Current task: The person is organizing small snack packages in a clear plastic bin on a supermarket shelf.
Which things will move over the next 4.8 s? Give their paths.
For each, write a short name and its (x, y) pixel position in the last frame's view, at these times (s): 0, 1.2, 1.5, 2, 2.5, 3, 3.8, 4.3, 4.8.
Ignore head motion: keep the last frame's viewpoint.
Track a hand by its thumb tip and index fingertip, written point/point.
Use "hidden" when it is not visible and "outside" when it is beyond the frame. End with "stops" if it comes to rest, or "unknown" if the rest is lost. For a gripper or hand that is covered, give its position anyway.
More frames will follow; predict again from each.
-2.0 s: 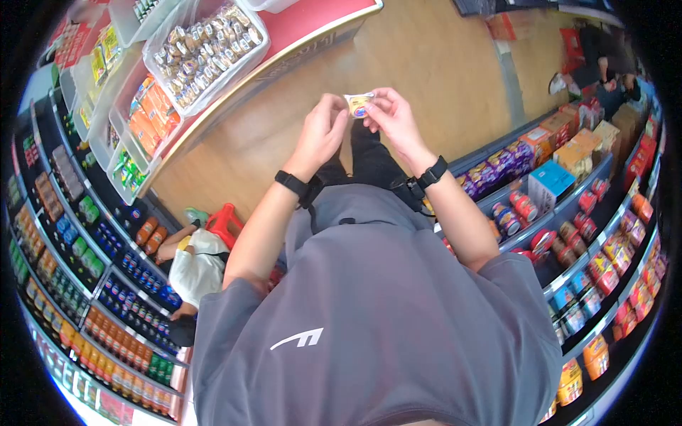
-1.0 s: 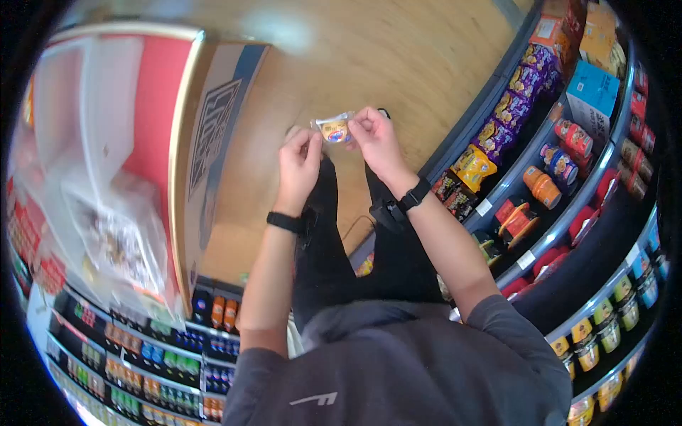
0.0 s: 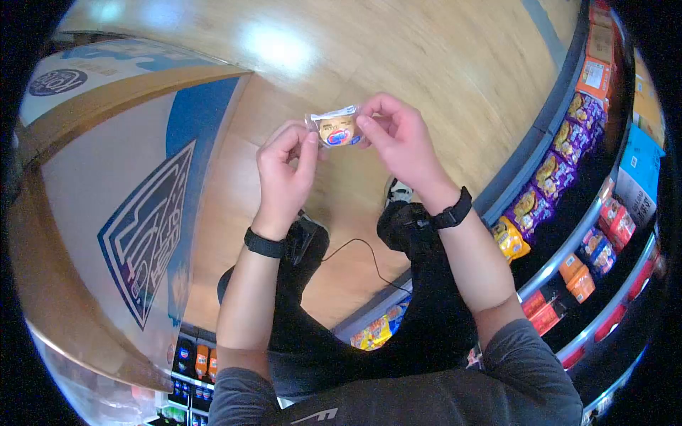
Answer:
small round biscuit in clear wrapper: (336, 128) (302, 98) (305, 90) (316, 78) (314, 81) (307, 70) (303, 67) (311, 70) (315, 105)
left hand: (314, 133)/(317, 144) (272, 107)/(273, 106) (267, 99)/(272, 98) (287, 88)/(283, 91) (289, 94)/(288, 84) (286, 79)/(285, 69) (276, 78)/(279, 77) (292, 77)/(286, 72) (302, 86)/(294, 86)
right hand: (356, 117)/(358, 120) (336, 89)/(334, 88) (338, 86)/(338, 84) (348, 74)/(350, 72) (335, 74)/(333, 54) (331, 68)/(328, 64) (336, 59)/(330, 60) (316, 81)/(319, 57) (315, 87)/(315, 78)

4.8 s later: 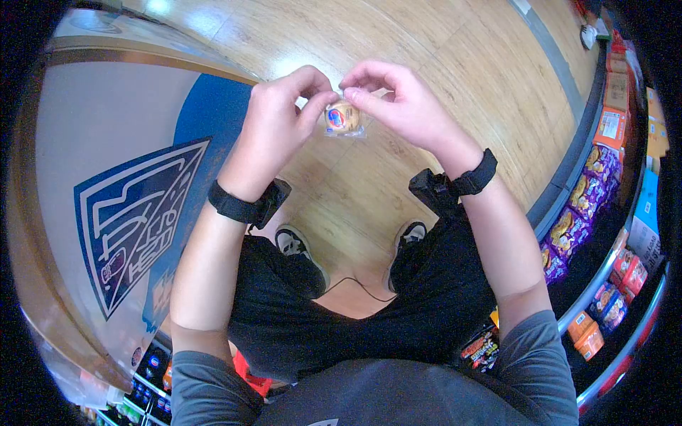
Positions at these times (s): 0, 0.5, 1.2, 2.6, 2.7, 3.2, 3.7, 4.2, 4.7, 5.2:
small round biscuit in clear wrapper: (342, 116) (337, 94) (353, 73) (347, 71) (347, 70) (351, 67) (351, 70) (340, 71) (357, 80) (362, 81)
left hand: (332, 92)/(324, 92) (309, 70)/(310, 73) (328, 75)/(328, 89) (320, 78)/(316, 73) (323, 75)/(320, 71) (329, 73)/(325, 71) (318, 69)/(321, 65) (307, 73)/(316, 66) (335, 80)/(333, 85) (338, 73)/(334, 84)
right hand: (346, 96)/(346, 90) (355, 82)/(356, 82) (373, 67)/(372, 76) (374, 72)/(378, 67) (372, 74)/(375, 70) (380, 65)/(383, 44) (380, 64)/(372, 61) (377, 71)/(363, 60) (380, 71)/(382, 74) (384, 68)/(378, 76)

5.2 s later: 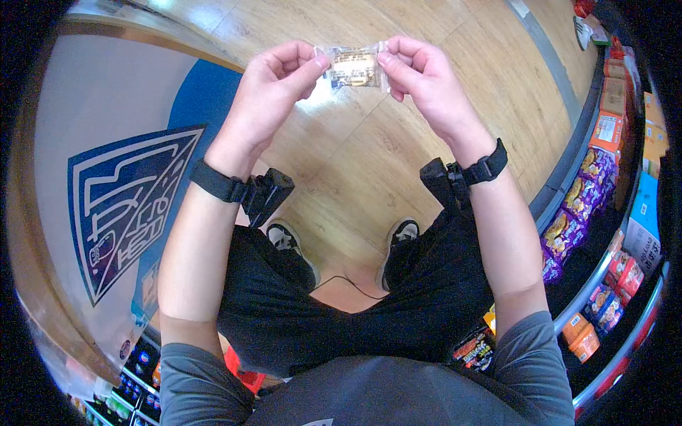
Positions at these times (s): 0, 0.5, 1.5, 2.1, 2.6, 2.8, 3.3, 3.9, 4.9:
small round biscuit in clear wrapper: (353, 67) (351, 65) (358, 70) (345, 74) (344, 60) (344, 59) (346, 61) (347, 69) (335, 133)
left hand: (330, 58)/(326, 70) (327, 58)/(323, 66) (341, 91)/(330, 92) (326, 66)/(323, 63) (319, 58)/(318, 57) (317, 58)/(316, 59) (318, 61)/(319, 61) (320, 71)/(321, 68) (304, 149)/(309, 140)
right hand: (374, 55)/(369, 63) (373, 55)/(366, 60) (374, 49)/(370, 52) (362, 59)/(358, 54) (365, 56)/(362, 63) (364, 54)/(362, 62) (366, 56)/(364, 63) (368, 64)/(366, 69) (357, 136)/(360, 126)

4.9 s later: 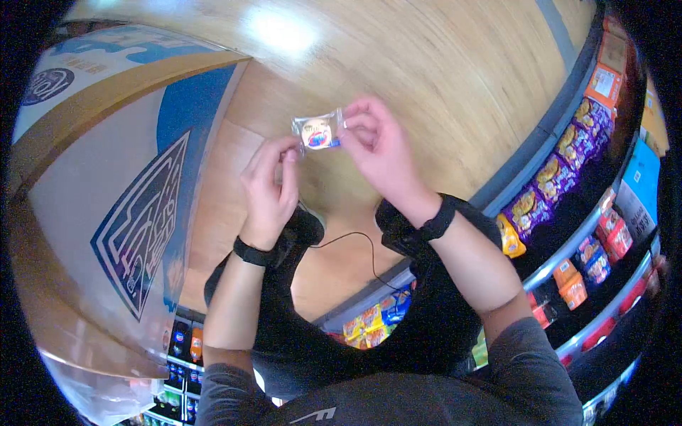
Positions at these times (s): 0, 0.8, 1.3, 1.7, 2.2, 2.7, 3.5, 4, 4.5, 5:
small round biscuit in clear wrapper: (317, 132) outside hidden hidden (92, 410) (86, 394) stops
left hand: (291, 150)/(294, 141) outside outside unknown
right hand: (339, 130)/(340, 118) outside unknown

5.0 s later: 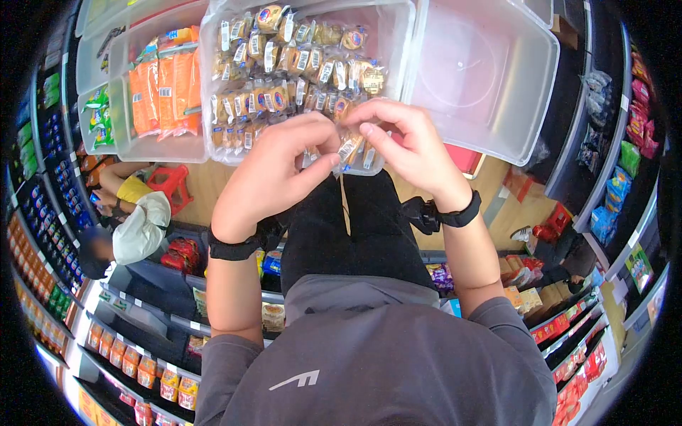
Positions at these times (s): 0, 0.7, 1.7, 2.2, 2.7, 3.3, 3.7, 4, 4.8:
small round biscuit in clear wrapper: (351, 147) (326, 232) (347, 355) (387, 353) (407, 345) (395, 332) (413, 325) (418, 324) (447, 306)
left hand: (335, 157)/(328, 153) (300, 248)/(311, 240) (314, 364)/(311, 354) (344, 358)/(341, 353) (365, 353)/(368, 345) (357, 337)/(358, 334) (378, 339)/(377, 334) (388, 333)/(384, 324) (400, 312)/(395, 304)
right hand: (364, 129)/(351, 121) (344, 204)/(343, 199) (380, 355)/(388, 345) (429, 354)/(429, 344) (446, 347)/(447, 332) (434, 337)/(432, 326) (455, 318)/(455, 310) (454, 319)/(454, 312) (483, 313)/(477, 307)

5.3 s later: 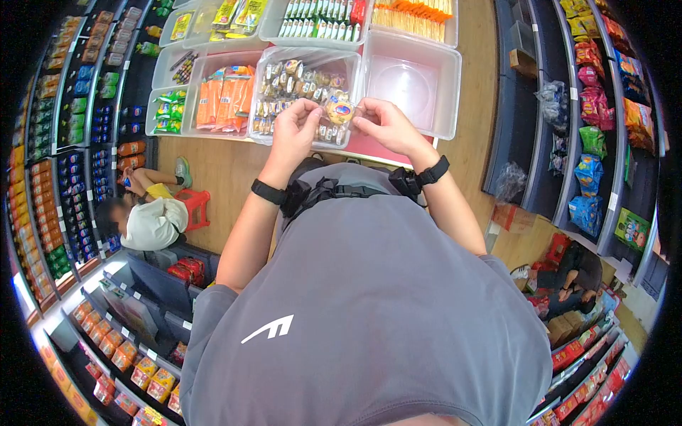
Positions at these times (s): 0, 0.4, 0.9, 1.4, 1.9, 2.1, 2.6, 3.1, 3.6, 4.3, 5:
small round biscuit in clear wrapper: (339, 109) (353, 122) (352, 125) (351, 113) (337, 117) (330, 116) (302, 112) (276, 117) (260, 121) (242, 132) (241, 136)
left hand: (320, 112)/(322, 115) (335, 112)/(332, 113) (344, 104)/(341, 102) (342, 124)/(338, 125) (323, 118)/(322, 122) (315, 113)/(314, 121) (286, 110)/(287, 117) (263, 114)/(264, 122) (246, 121)/(248, 122) (231, 135)/(231, 132) (226, 137)/(225, 135)
right hand: (354, 122)/(357, 124) (361, 108)/(358, 100) (361, 114)/(362, 113) (365, 105)/(366, 106) (352, 114)/(353, 121) (345, 114)/(347, 122) (316, 111)/(321, 120) (289, 115)/(294, 124) (275, 120)/(277, 123) (251, 131)/(253, 129) (258, 136)/(257, 135)

